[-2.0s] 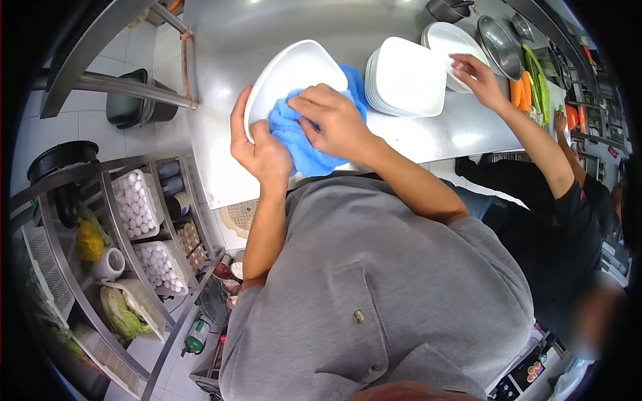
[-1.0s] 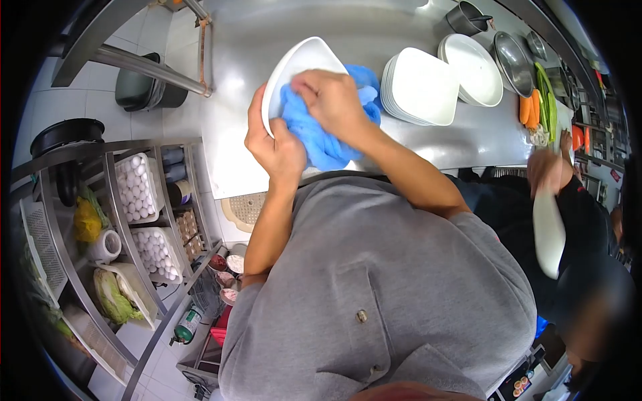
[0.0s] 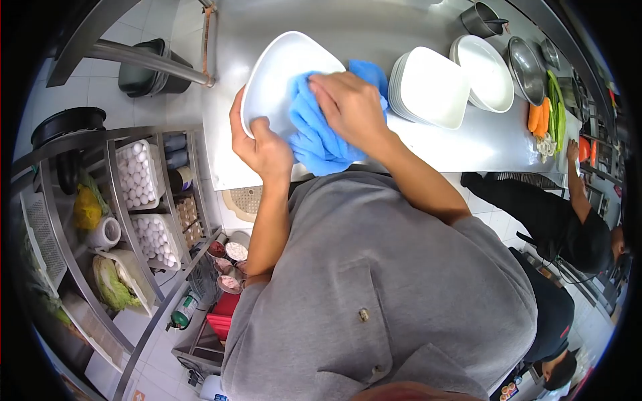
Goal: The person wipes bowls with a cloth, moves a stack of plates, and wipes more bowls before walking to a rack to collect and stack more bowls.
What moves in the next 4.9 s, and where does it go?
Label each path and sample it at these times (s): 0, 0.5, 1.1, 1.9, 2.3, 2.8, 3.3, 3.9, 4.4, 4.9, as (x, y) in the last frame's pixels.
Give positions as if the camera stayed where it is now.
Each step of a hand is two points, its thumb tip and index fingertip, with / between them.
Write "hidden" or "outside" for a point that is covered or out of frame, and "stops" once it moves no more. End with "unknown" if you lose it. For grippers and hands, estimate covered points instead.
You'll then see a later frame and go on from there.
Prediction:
blue cloth: (319, 132) (319, 131) (341, 168) (412, 176) (421, 167) (330, 110) (416, 98) (391, 169) (331, 109) (322, 145)
white square bowl: (283, 85) (300, 67) (321, 79) (446, 90) (451, 94) stops
white square bowl: hidden hidden hidden (348, 136) (348, 136) (290, 125) (315, 113) hidden hidden hidden
left hand: (260, 118)/(250, 87) (273, 113)/(267, 81) (271, 83)/(266, 62) (426, 46)/(411, 49) (399, 42)/(375, 40) (295, 111)/(286, 112) (285, 94)/(281, 99) (417, 58)/(399, 41) (319, 130)/(322, 119) (301, 116)/(303, 108)
right hand: (310, 95)/(315, 81) (307, 85)/(305, 69) (332, 147)/(319, 141) (427, 152)/(415, 141) (429, 129)/(418, 113) (319, 183)/(313, 148) (456, 95)/(423, 73) (394, 133)/(372, 130) (304, 170)/(307, 135) (316, 159)/(312, 136)

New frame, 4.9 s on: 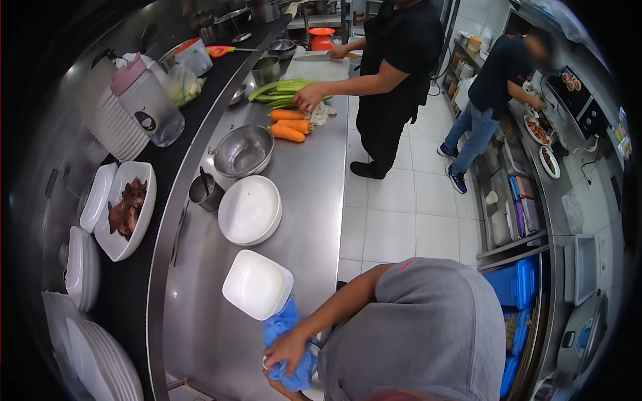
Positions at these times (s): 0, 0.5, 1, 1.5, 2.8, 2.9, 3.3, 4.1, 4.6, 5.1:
blue cloth: (291, 369) (306, 362) (260, 332) (307, 311) (325, 332) (317, 345) (277, 367) (282, 369) stops
white square bowl: hidden (274, 360) (275, 359) (264, 320) (253, 282) (252, 284) (252, 284) (250, 287) (274, 293) (222, 326)
stack of white square bowls: (259, 286) (259, 286) (259, 286) (259, 286) (259, 286) (259, 286) (259, 286) (255, 286) (274, 295) (222, 332)
left hand: (278, 362)/(274, 357) (270, 368)/(264, 371) (266, 363)/(258, 365) (245, 323)/(238, 318) (230, 299)/(229, 298) (228, 310)/(231, 304) (257, 375)/(253, 368) (238, 322)/(239, 300) (264, 337)/(260, 318) (215, 393)/(200, 348)
right hand: (297, 377)/(284, 371) (305, 371)/(295, 368) (259, 323)/(251, 332) (336, 339)/(278, 307) (303, 333)/(298, 332) (296, 346)/(288, 341) (285, 339)/(266, 334) (261, 264)/(248, 252) (286, 271)/(274, 270) (241, 273)/(223, 281)

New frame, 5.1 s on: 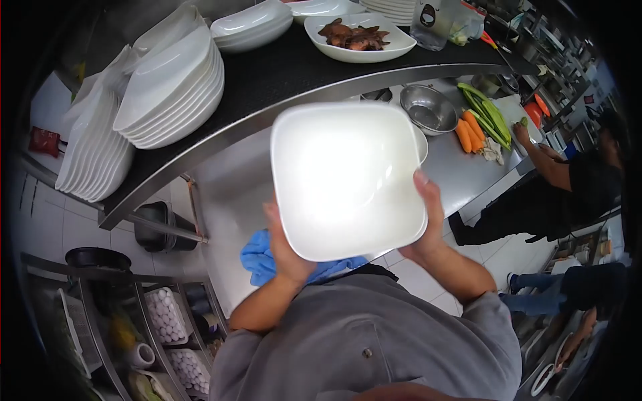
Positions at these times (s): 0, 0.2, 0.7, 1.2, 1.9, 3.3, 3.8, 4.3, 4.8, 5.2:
white square bowl: (347, 178) (321, 106) (286, 24) (330, 161) (333, 208) (428, 110) hidden hidden hidden hidden
stack of white square bowls: (347, 181) (321, 116) (301, 72) (325, 166) (333, 211) (426, 115) outside outside outside (262, 2)
left hand: (257, 211)/(292, 171) (172, 146)/(229, 88) (168, 46)/(224, 8) (221, 241)/(258, 189) (293, 210)/(313, 200) (366, 115)/(351, 51) outside outside outside outside
right hand: (421, 168)/(382, 156) (446, 65)/(374, 60) outside (426, 129)/(384, 109) (359, 204)/(356, 186) (506, 182)/(495, 108) outside outside outside outside

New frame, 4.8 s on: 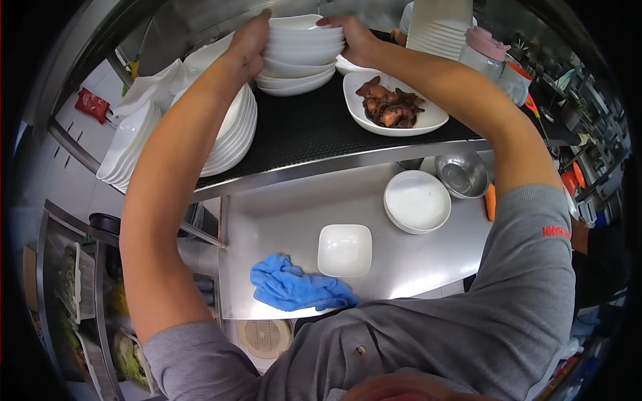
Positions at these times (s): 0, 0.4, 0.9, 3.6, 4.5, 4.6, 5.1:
stack of white square bowls: (303, 44) (305, 47) (309, 44) (299, 59) (294, 52) stops
left hand: (271, 8)/(274, 23) (284, 10)/(268, 28) (276, 29)/(279, 34) (249, 61)/(259, 59) (250, 45)/(254, 65) (254, 46)/(250, 67) (260, 41)/(253, 59)
right hand: (323, 20)/(313, 23) (329, 23)/(317, 26) (336, 17)/(326, 22) (333, 37)/(306, 29) (290, 25)/(289, 29) (291, 24)/(288, 28) (295, 25)/(294, 25)

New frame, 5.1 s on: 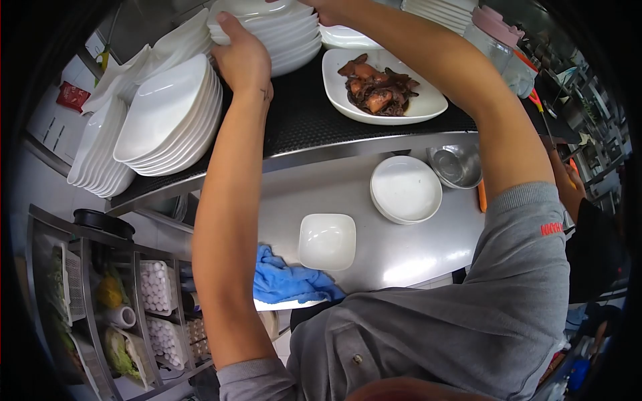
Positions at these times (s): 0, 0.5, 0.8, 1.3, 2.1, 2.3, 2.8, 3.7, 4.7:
stack of white square bowls: (327, 242) (327, 242) (329, 240) (368, 257) (376, 7) outside (363, 8) (359, 17) hidden

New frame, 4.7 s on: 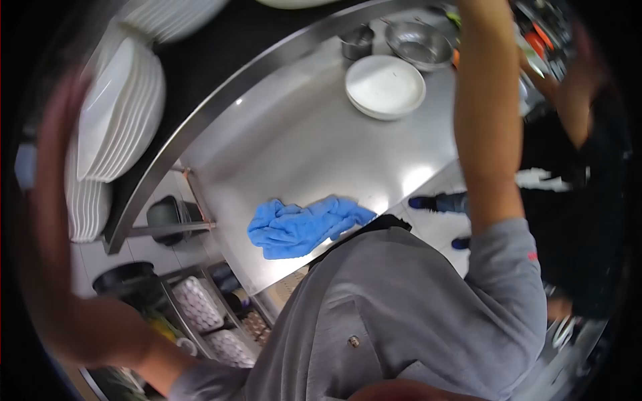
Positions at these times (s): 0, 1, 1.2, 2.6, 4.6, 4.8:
blue cloth: (289, 229) (449, 340) (460, 338) (590, 214) hidden (594, 133)
right hand: outside (463, 363)/(468, 359) (464, 363)/(472, 357) (600, 228)/(600, 223) unknown

